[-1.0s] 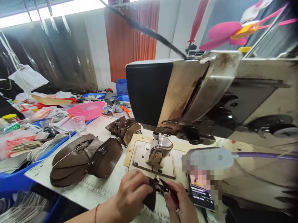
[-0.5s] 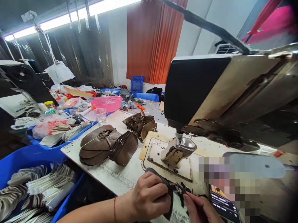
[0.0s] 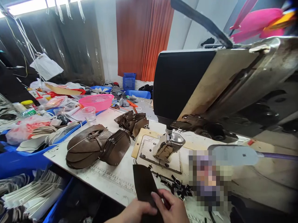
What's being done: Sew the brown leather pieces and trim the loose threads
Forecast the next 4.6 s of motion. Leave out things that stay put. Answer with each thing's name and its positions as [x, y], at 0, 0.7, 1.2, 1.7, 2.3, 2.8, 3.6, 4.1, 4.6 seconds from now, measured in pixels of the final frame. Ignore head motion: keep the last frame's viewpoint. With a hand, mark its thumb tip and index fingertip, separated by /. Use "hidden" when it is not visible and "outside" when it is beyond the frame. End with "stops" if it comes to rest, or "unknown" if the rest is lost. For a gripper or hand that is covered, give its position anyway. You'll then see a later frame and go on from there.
red thread snips: [167, 204] [188, 188] [184, 189] [179, 189] [194, 191] [191, 192] [181, 178] [180, 158] [184, 155]
brown leather piece: [145, 186] [153, 184] [150, 177] [152, 174] [149, 175] [148, 173] [149, 155] [162, 135] [163, 135]
small black strap with metal buckle: hidden [168, 189] [165, 184] [163, 184] [174, 184] [170, 189] [165, 170] [173, 143] [173, 134]
left hand: [153, 209]/[158, 202] [165, 189]/[163, 182] [164, 187]/[159, 180] [163, 189]/[159, 178] [150, 164]/[155, 173] [165, 187]/[160, 173] [161, 168]/[159, 159] [170, 140]/[168, 134] [172, 136]/[170, 128]
right hand: [156, 191]/[156, 197] [175, 183]/[171, 187] unknown

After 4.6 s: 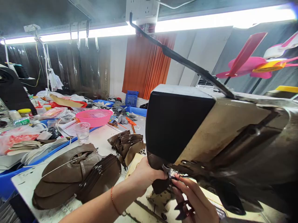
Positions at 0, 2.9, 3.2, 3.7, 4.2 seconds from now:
red thread snips: [185, 209] hidden outside outside outside
left hand: [170, 177]/[167, 163] [138, 174]/[137, 167] outside outside outside

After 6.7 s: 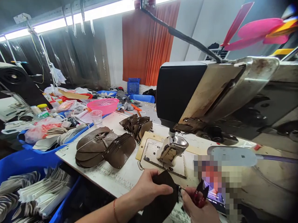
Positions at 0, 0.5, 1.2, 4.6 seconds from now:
red thread snips: [201, 195] [196, 194] [183, 185] hidden
brown leather piece: [161, 199] [159, 198] [153, 176] [150, 197]
small black strap with metal buckle: [180, 191] [177, 190] [171, 167] hidden
left hand: [176, 192]/[169, 185] [173, 191]/[168, 183] [167, 167]/[166, 160] [155, 205]/[161, 201]
right hand: [179, 189]/[182, 190] [178, 187]/[180, 192] [181, 174]/[171, 168] unknown

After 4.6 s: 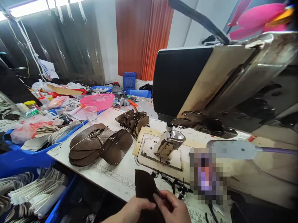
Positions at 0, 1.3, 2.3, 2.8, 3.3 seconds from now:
red thread snips: hidden [177, 188] [186, 191] [190, 190] [187, 188]
brown leather piece: [147, 193] [148, 181] [146, 184] [150, 177] [151, 176]
small black strap with metal buckle: hidden [160, 183] [169, 181] [173, 189] [170, 186]
left hand: [152, 201]/[158, 196] [158, 182]/[155, 171] [148, 166]/[154, 171] [164, 190]/[160, 171] [167, 190]/[163, 170]

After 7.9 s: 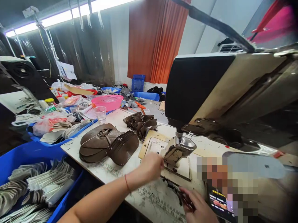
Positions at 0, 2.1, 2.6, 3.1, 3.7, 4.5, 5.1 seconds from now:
red thread snips: [186, 200] [191, 214] hidden hidden [198, 201] [192, 193] [196, 193]
brown leather piece: [125, 148] [125, 148] [125, 148] [132, 148] [158, 206] [159, 202] [159, 195]
small black strap with metal buckle: hidden [173, 197] [165, 196] [171, 196] [179, 196] [176, 195] [176, 187]
left hand: [162, 166]/[162, 167] [176, 201]/[174, 200] [157, 182]/[158, 183] [136, 150]/[137, 150] [175, 194]/[171, 190] [174, 194]/[170, 184] [172, 187]/[170, 176]
right hand: [187, 200]/[179, 188] [175, 202]/[174, 204] unknown

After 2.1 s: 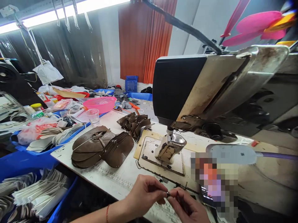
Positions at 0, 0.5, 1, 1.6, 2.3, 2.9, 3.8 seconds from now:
red thread snips: [185, 208] hidden hidden [192, 194] [186, 188] [189, 187] hidden
brown leather piece: [121, 150] [121, 150] [127, 149] [153, 203] [154, 199] [153, 193] [154, 162]
small black strap with metal buckle: [168, 194] [161, 194] [167, 193] [174, 192] [171, 191] [171, 184] [170, 150]
left hand: [171, 197]/[170, 196] [153, 181]/[154, 181] [132, 150]/[132, 150] [169, 190]/[166, 187] [168, 191]/[165, 181] [166, 184]/[165, 173] [167, 149]/[167, 147]

